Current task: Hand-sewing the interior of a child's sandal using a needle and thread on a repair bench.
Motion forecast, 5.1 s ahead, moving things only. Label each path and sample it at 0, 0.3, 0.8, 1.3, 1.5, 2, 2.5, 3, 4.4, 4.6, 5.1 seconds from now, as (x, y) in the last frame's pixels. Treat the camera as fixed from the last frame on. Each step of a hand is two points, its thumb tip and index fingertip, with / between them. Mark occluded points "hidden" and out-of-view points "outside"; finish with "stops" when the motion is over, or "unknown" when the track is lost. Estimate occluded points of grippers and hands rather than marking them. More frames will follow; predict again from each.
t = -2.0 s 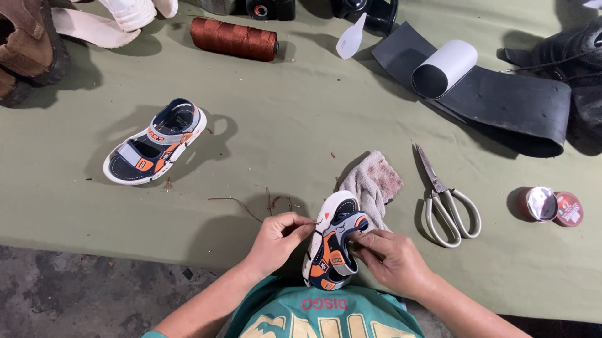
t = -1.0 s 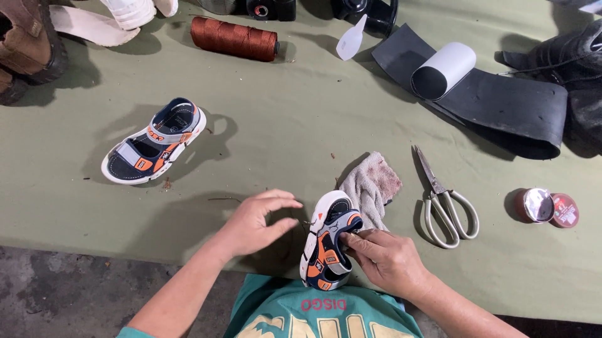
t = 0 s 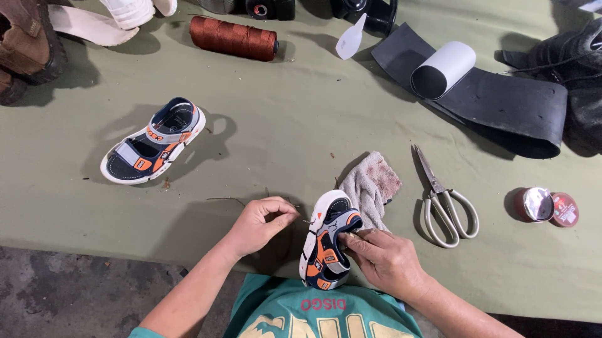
child's orange and navy sandal: (328, 240) (327, 241) (327, 242) (324, 250) (325, 250) (330, 255) (331, 248) (327, 244) (323, 244) stops
brown sewing thread strand: (295, 211) (297, 212) (298, 207) (272, 229) (271, 235) (271, 235) (271, 235) (276, 203) stops
sewing awl needle: (348, 240) hidden hidden hidden hidden (362, 259) (353, 253) (349, 245) hidden hidden hidden
left hand: (295, 215)/(300, 219) (296, 210)/(297, 215) (301, 198)/(300, 206) (350, 196)/(350, 196) (365, 220)/(348, 221) (353, 221)/(351, 228) (329, 181)/(339, 186) (308, 230)/(315, 223) (298, 225)/(300, 231) stops
right hand: (352, 246)/(343, 234) (351, 246)/(342, 237) (351, 245)/(341, 238) (347, 251)/(334, 242) (349, 252)/(339, 242) (355, 263)/(345, 250) (354, 259)/(345, 247) (351, 253)/(344, 232) (346, 252)/(337, 236) stops

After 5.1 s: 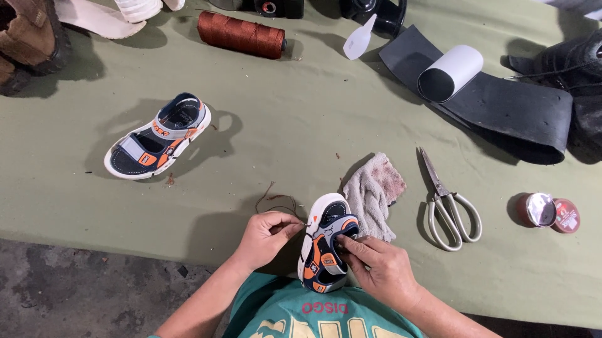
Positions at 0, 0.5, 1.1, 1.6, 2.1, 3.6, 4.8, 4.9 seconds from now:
brown sewing thread strand: (280, 202) (281, 200) (296, 213) (292, 209) (263, 203) (273, 203) (268, 202) (268, 202)
left hand: (301, 226)/(302, 226) (301, 222)/(301, 224) (306, 197)/(305, 203) (281, 198)/(287, 193) (337, 225)/(347, 224) (309, 230)/(314, 228) (356, 249)/(352, 224) (350, 250)/(352, 232)
right hand: (351, 253)/(341, 236) (349, 252)/(341, 237) (349, 257)/(342, 242) (351, 254)/(341, 241) (349, 256)/(341, 241) (354, 256)/(344, 243) (350, 266)/(341, 255) (354, 268)/(344, 256)

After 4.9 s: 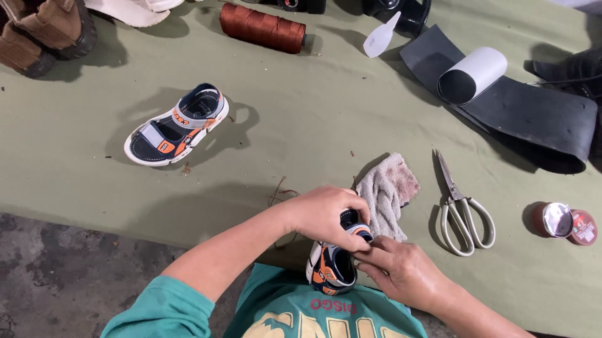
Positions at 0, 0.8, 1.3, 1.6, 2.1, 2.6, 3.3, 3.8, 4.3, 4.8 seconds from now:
child's orange and navy sandal: (335, 250) (344, 255) (346, 256) (346, 247) (346, 246) (345, 245) (343, 247) (341, 259) (343, 265) (341, 250)
left hand: (362, 246)/(365, 229) (363, 240)/(373, 237) (365, 233)/(372, 232) (360, 205)/(373, 205) (323, 239)/(326, 234) (323, 235)/(326, 232) (317, 205)/(323, 198) (366, 236)/(360, 242) (364, 245)/(365, 250) (321, 219)/(335, 209)
right hand: (364, 265)/(354, 252) (380, 276)/(369, 260) (384, 273)/(370, 256) (375, 266)/(363, 251) (373, 265)/(361, 247) (370, 266)/(360, 249) (367, 265)/(358, 251) (375, 276)/(368, 258) (384, 282)/(367, 265) (373, 275)/(368, 266)

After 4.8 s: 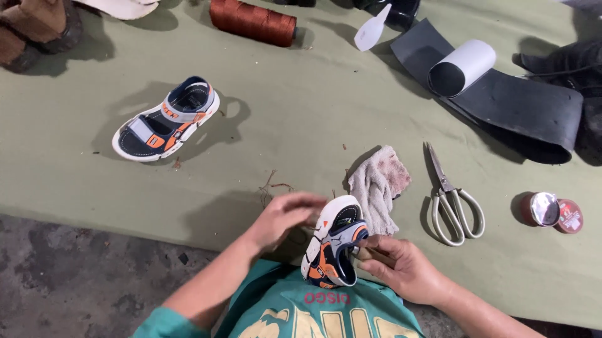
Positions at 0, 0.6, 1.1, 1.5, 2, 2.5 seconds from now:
brown sewing thread strand: (275, 190) (279, 194) (276, 194) (277, 194) (282, 192) (291, 226)
left hand: (312, 211)/(325, 201) (306, 232)/(313, 223) (308, 230)/(312, 224) (306, 229)/(310, 226) (300, 214)/(303, 215) (309, 214)/(316, 203)
right hand: (364, 265)/(359, 257) (359, 264)/(352, 247) (356, 263)/(350, 248) (354, 264)/(344, 246) stops

